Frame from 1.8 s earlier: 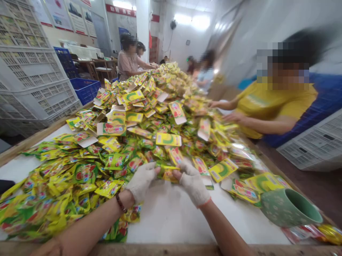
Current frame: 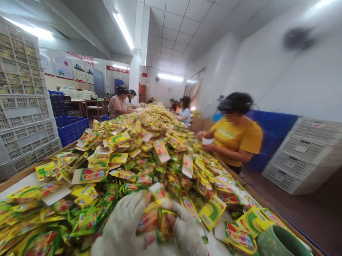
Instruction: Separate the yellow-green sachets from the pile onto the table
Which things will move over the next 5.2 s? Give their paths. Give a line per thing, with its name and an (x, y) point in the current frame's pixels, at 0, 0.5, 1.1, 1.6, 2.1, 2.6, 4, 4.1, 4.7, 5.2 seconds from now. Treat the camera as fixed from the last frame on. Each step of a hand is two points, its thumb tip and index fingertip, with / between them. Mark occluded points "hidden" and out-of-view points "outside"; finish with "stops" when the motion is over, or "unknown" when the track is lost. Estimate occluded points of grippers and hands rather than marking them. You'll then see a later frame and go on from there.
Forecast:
yellow-green carton: (149, 219) (149, 224) (150, 227) (152, 228) (155, 233) (158, 236) (155, 252) (156, 250) outside outside
left hand: (152, 227)/(150, 199) (148, 233)/(145, 213) (147, 238)/(151, 213) (155, 231)/(152, 217) (158, 223)/(156, 207) (166, 250)/(167, 245) (169, 253)/outside (166, 255)/outside (111, 224)/(110, 225) (126, 207)/(128, 208)
right hand: (166, 216)/(161, 211) (167, 215)/(165, 212) (164, 222)/(162, 214) (155, 231)/(152, 228) (161, 219)/(164, 210) (162, 221)/(168, 204) (161, 227)/(154, 216) (162, 222)/(155, 217) (151, 245)/(147, 249) (151, 213)/(153, 212)

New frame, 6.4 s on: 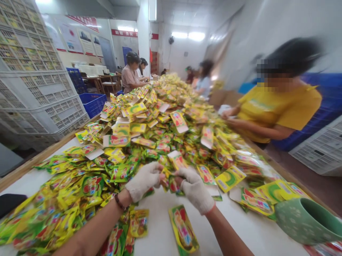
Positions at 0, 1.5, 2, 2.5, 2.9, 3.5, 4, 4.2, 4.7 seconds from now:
yellow-green carton: (178, 161) (178, 161) (178, 160) (172, 172) (166, 183) (162, 180) (164, 180) (162, 178) (164, 181)
bunch of yellow-green sachets: (170, 179) (171, 179) (183, 179) (174, 182) (189, 173) (183, 187) (185, 184) (178, 188) (186, 178)
left hand: (169, 175)/(163, 173) (171, 182)/(166, 175) (179, 164)/(174, 162) unknown
right hand: (177, 178)/(173, 179) (171, 181)/(169, 179) (183, 164)/(178, 160) (175, 178)/(169, 168) (187, 166)/(185, 166) (180, 175)/(179, 179) (185, 170)/(186, 172) (178, 176)/(175, 178) (187, 167)/(187, 168)

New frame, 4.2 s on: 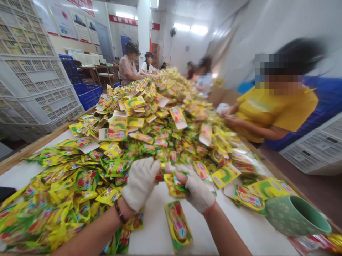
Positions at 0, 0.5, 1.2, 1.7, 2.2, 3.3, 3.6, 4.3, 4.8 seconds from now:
yellow-green carton: (159, 174) (160, 177) (164, 183) (163, 185) (162, 179) (162, 183) (166, 176) (166, 185) (167, 186)
bunch of yellow-green sachets: (175, 184) (183, 174) (173, 182) hidden hidden hidden hidden hidden hidden
left hand: (155, 175)/(158, 165) (162, 183)/(160, 169) (164, 187)/(164, 177) (160, 186)/(162, 173) (155, 181)/(159, 169) (168, 177)/(165, 170) (169, 180)/(168, 163) (178, 194)/(176, 176) (176, 196)/(174, 187)
right hand: (175, 172)/(173, 174) (184, 163)/(184, 165) (171, 176)/(168, 177) (169, 180)/(168, 181) (161, 190)/(162, 191) (170, 177)/(170, 177) (173, 171)/(175, 160) (170, 174)/(163, 170) (173, 174)/(164, 170)

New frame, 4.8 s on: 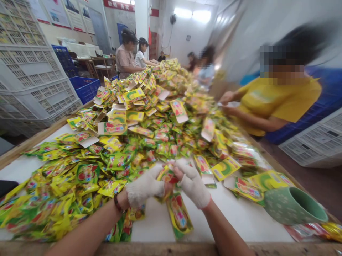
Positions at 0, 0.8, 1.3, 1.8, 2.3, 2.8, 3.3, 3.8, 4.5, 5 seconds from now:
yellow-green carton: (168, 179) (165, 185) (167, 180) (206, 213) stops
yellow-green carton: (203, 166) (203, 166) (203, 166) (203, 166) (203, 166) (203, 166) (203, 166) (203, 166) (208, 173) (179, 157)
bunch of yellow-green sachets: hidden hidden hidden (178, 180) (175, 180) (173, 171) (175, 165) (173, 166) (228, 148) (212, 153)
left hand: (177, 188)/(175, 180) (176, 188)/(177, 179) (178, 182)/(172, 177) (144, 163)/(139, 162) (136, 157)/(140, 159) (143, 155)/(142, 156) (172, 159)/(167, 159) (173, 164)/(165, 161) (206, 171)/(209, 168) (184, 164)/(182, 150)
right hand: (173, 167)/(164, 163) (172, 177)/(163, 162) (169, 172)/(164, 164) (196, 184)/(195, 189) (178, 181)/(176, 176) (176, 170)/(179, 172) (179, 162)/(181, 165) (177, 163)/(184, 169) (228, 144)/(225, 141) (211, 150)/(208, 145)

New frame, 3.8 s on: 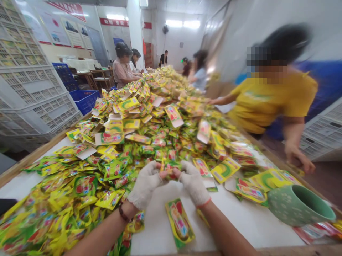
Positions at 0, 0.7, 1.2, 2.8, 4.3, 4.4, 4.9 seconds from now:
yellow-green carton: (203, 169) (206, 176) (176, 162) (167, 174) (168, 175) (170, 182) (168, 182)
bunch of yellow-green sachets: (169, 172) (222, 149) (206, 156) (177, 171) hidden hidden hidden
left hand: (169, 170)/(162, 167) (205, 174)/(208, 171) (181, 169)/(178, 155) (164, 181)/(166, 168) (176, 189)/(177, 185) (178, 194)/(177, 189) (175, 197)/(173, 189)
right hand: (174, 168)/(182, 174) (222, 146)/(220, 142) (206, 153)/(203, 148) (179, 169)/(175, 167) (177, 166)/(178, 158) unknown

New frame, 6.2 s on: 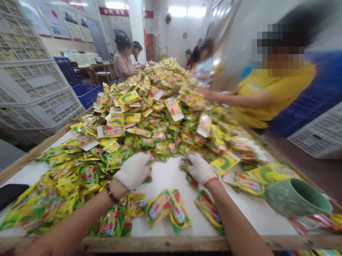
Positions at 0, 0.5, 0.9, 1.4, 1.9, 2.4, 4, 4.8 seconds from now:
yellow-green carton: hidden hidden hidden (202, 167) (202, 167) (202, 167) (162, 166) (168, 170)
bunch of yellow-green sachets: (185, 164) (184, 158) (182, 158) (168, 167) (167, 163) (170, 163) (179, 163) (177, 166)
left hand: (149, 166)/(150, 167) (139, 152)/(138, 158) (156, 153)/(154, 147) (167, 160)/(165, 160) (163, 156)/(158, 155) (170, 159)/(163, 159) (158, 170)/(160, 158) (168, 175)/(167, 165)
right hand: (185, 166)/(183, 158) (184, 158)/(183, 155) (181, 155)/(184, 158) (172, 164)/(174, 165) (171, 163)/(172, 166) (171, 159)/(173, 155) (178, 155)/(180, 156) (178, 160)/(179, 166)

